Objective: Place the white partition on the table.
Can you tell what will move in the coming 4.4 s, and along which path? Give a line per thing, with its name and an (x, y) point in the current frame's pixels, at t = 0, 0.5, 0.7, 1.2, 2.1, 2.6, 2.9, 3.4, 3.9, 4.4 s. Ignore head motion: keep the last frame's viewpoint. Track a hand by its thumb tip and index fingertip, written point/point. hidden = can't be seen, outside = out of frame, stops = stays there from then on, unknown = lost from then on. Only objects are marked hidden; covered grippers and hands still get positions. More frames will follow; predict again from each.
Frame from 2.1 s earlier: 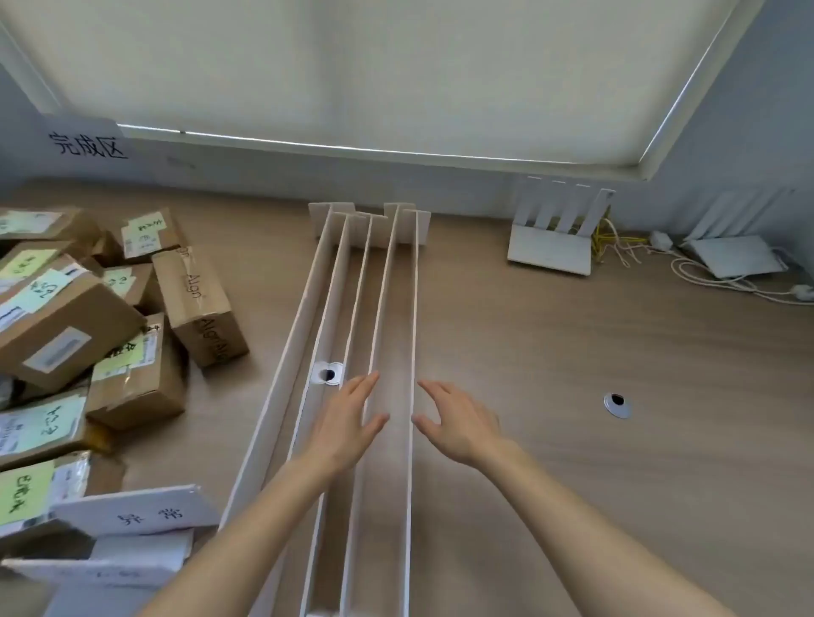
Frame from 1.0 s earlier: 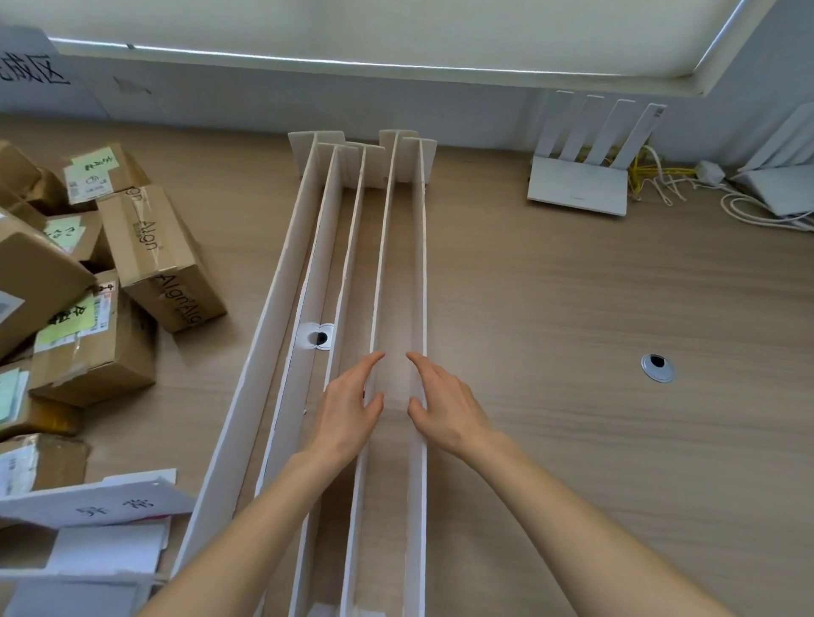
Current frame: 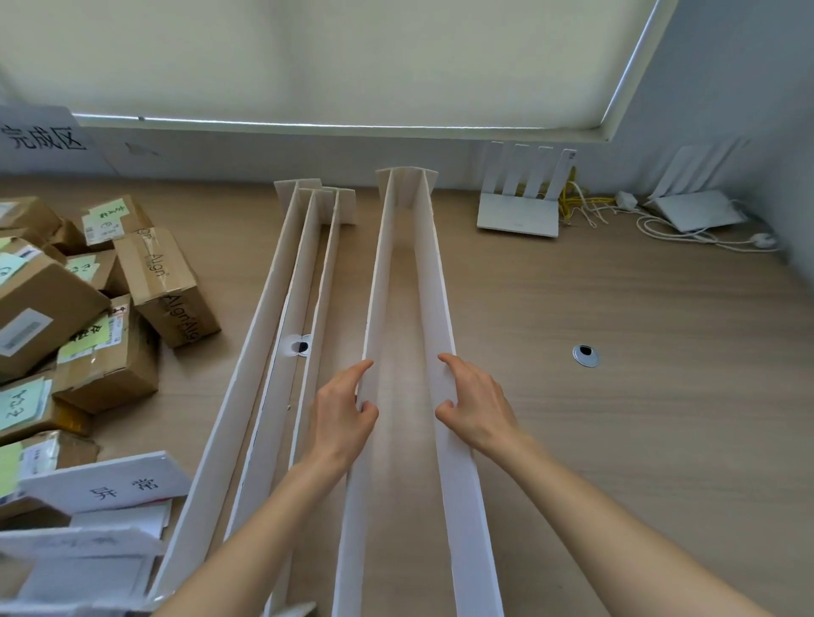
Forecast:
long white partition: (445, 379) (624, 527) outside hidden hidden outside outside outside outside outside
long white partition: (369, 384) (420, 439) (522, 472) hidden outside outside outside outside outside outside
left hand: (363, 406)/(370, 360) (407, 480)/(424, 394) (499, 524)/(523, 399) outside outside outside outside outside outside outside
right hand: (452, 404)/(444, 354) (591, 508)/(578, 397) (788, 616)/(766, 434) unknown

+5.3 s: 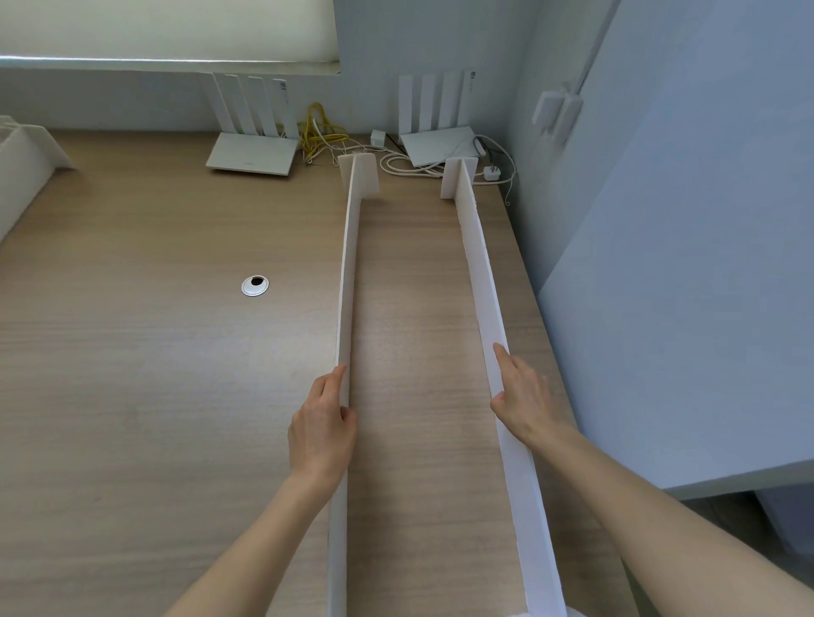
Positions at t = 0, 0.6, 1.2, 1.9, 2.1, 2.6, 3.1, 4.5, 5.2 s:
long white partition: (496, 366) (498, 366) (504, 317) stops
long white partition: (343, 382) (339, 384) (352, 332) stops
long white partition: (23, 178) (23, 178) (23, 178) (23, 178) (23, 178) (23, 178) (23, 178) outside outside
left hand: (336, 413)/(340, 367) (334, 416)/(337, 369) (332, 366)/(314, 330) outside unknown
right hand: (506, 393)/(502, 341) (508, 395)/(500, 344) (509, 357)/(503, 308) outside unknown

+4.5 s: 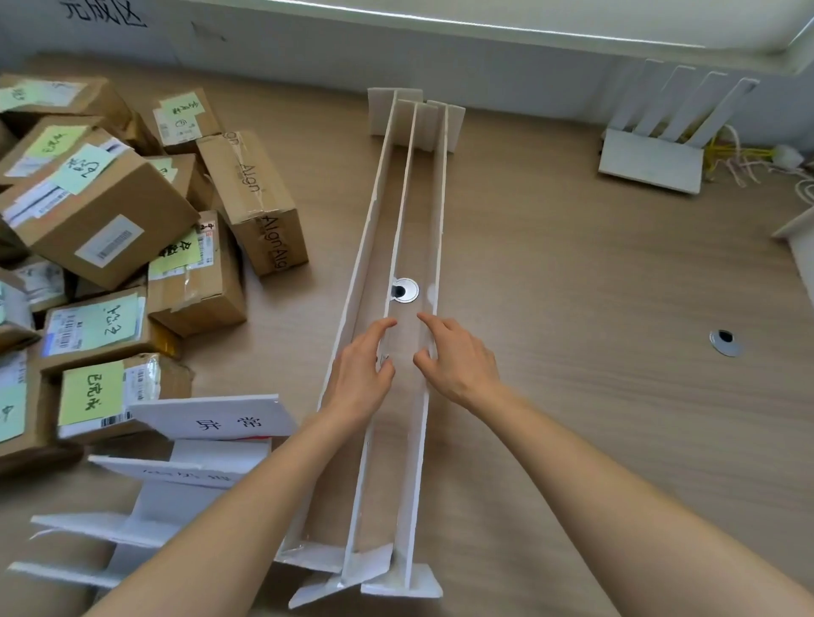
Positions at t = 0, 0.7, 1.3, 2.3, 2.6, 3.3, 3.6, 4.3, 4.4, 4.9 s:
long white partition: (429, 337) (449, 339) (575, 349) outside outside (743, 470) (725, 456) (713, 438) stops
long white partition: (383, 341) (397, 346) (450, 351) (727, 532) (676, 510) (570, 460) (559, 451) (556, 437) (555, 438) (547, 441)
left hand: (389, 358)/(394, 318) (397, 367)/(400, 319) (452, 407)/(469, 330) outside outside (615, 539)/(630, 475) (600, 520)/(615, 461) (602, 501)/(616, 446) (601, 503)/(615, 448) (597, 512)/(608, 453)
right hand: (424, 348)/(424, 311) (455, 363)/(454, 321) (615, 407)/(602, 334) outside outside outside/(798, 479) (793, 521)/(776, 453) (782, 498)/(763, 432) stops

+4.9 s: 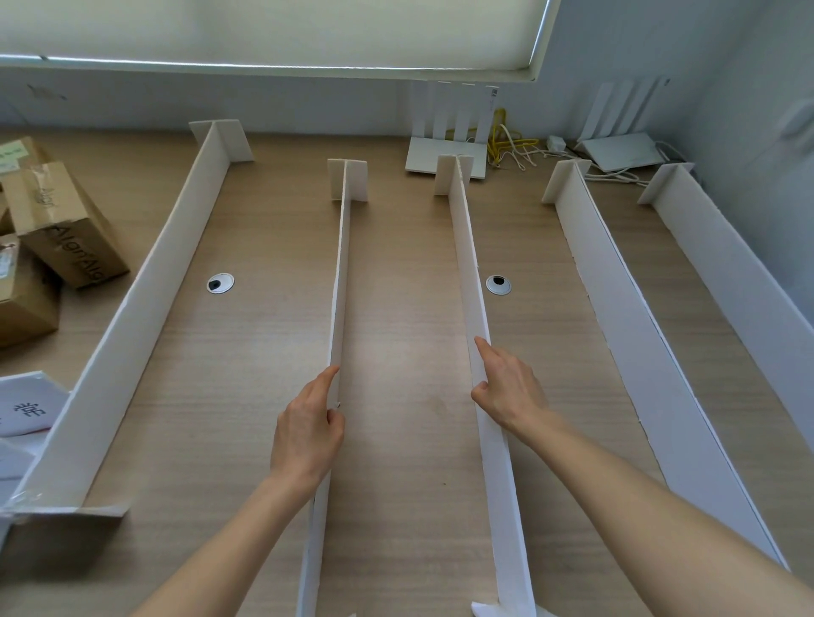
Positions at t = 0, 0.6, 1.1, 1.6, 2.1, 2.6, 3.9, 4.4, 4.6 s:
long white partition: (480, 360) (480, 360) (480, 360) (492, 328) stops
long white partition: (333, 384) (332, 384) (333, 381) (358, 353) stops
long white partition: (144, 308) (144, 308) (144, 308) (144, 308) (144, 308) (144, 308) (121, 314) (101, 319) (76, 319)
left hand: (324, 415)/(334, 366) (321, 413)/(332, 364) (337, 401)/(330, 357) (196, 311)/(180, 257) outside outside (127, 341)/(136, 304) (103, 346)/(117, 301) (87, 350)/(96, 301)
right hand: (491, 384)/(481, 337) (493, 385)/(482, 337) (483, 383)/(476, 339) (462, 284)/(466, 222) outside (47, 242)/(60, 171) (212, 311)/(215, 278) (208, 309)/(210, 274) (198, 308)/(199, 270)

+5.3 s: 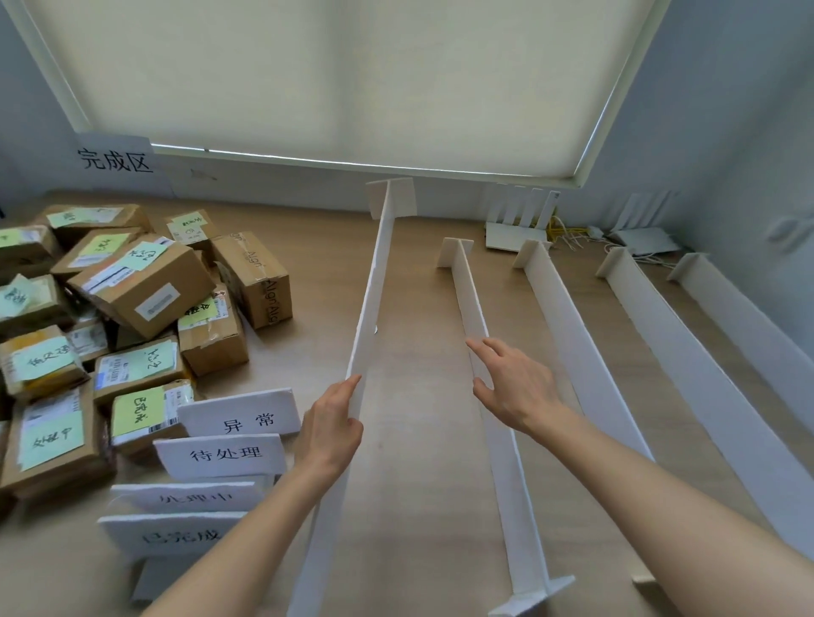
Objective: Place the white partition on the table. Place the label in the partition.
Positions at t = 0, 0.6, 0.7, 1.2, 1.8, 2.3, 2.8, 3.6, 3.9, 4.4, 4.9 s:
long white partition: (355, 394) (360, 412) (358, 411) (357, 407) (363, 408) (360, 396) stops
left hand: (343, 421)/(357, 373) (355, 442)/(364, 399) (352, 443)/(361, 399) (351, 435)/(359, 395) (357, 435)/(365, 397) (372, 432)/(371, 393) (331, 358)/(306, 321) outside outside outside (78, 558)/(84, 504)
right hand: (475, 372)/(469, 332) (513, 395)/(506, 357) (513, 396)/(505, 360) (500, 392)/(494, 359) (493, 395)/(490, 361) (493, 396)/(489, 360) (480, 342)/(475, 298) (176, 197)/(178, 74) (4, 345)/(35, 213) (158, 436)/(171, 370) (187, 531)/(215, 479)

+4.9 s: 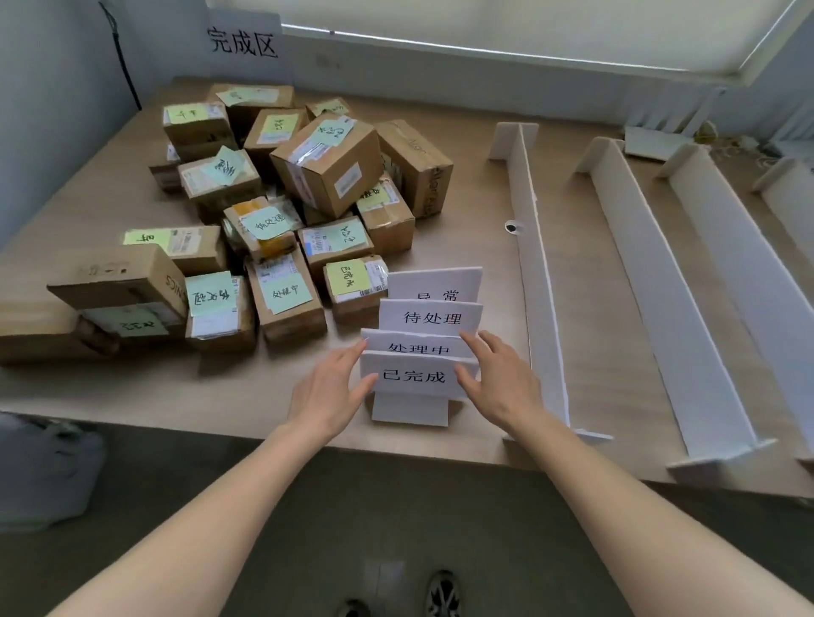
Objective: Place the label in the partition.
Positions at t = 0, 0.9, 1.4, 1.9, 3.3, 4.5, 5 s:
white standing label reading 已完成: (416, 377) (415, 377) (428, 362) (693, 130) hidden outside outside
left hand: (378, 372)/(365, 336) (383, 371)/(370, 339) (393, 358)/(375, 316) (662, 82)/outside unknown
right hand: (456, 363)/(464, 328) (448, 379)/(462, 347) (464, 363)/(479, 326) outside unknown

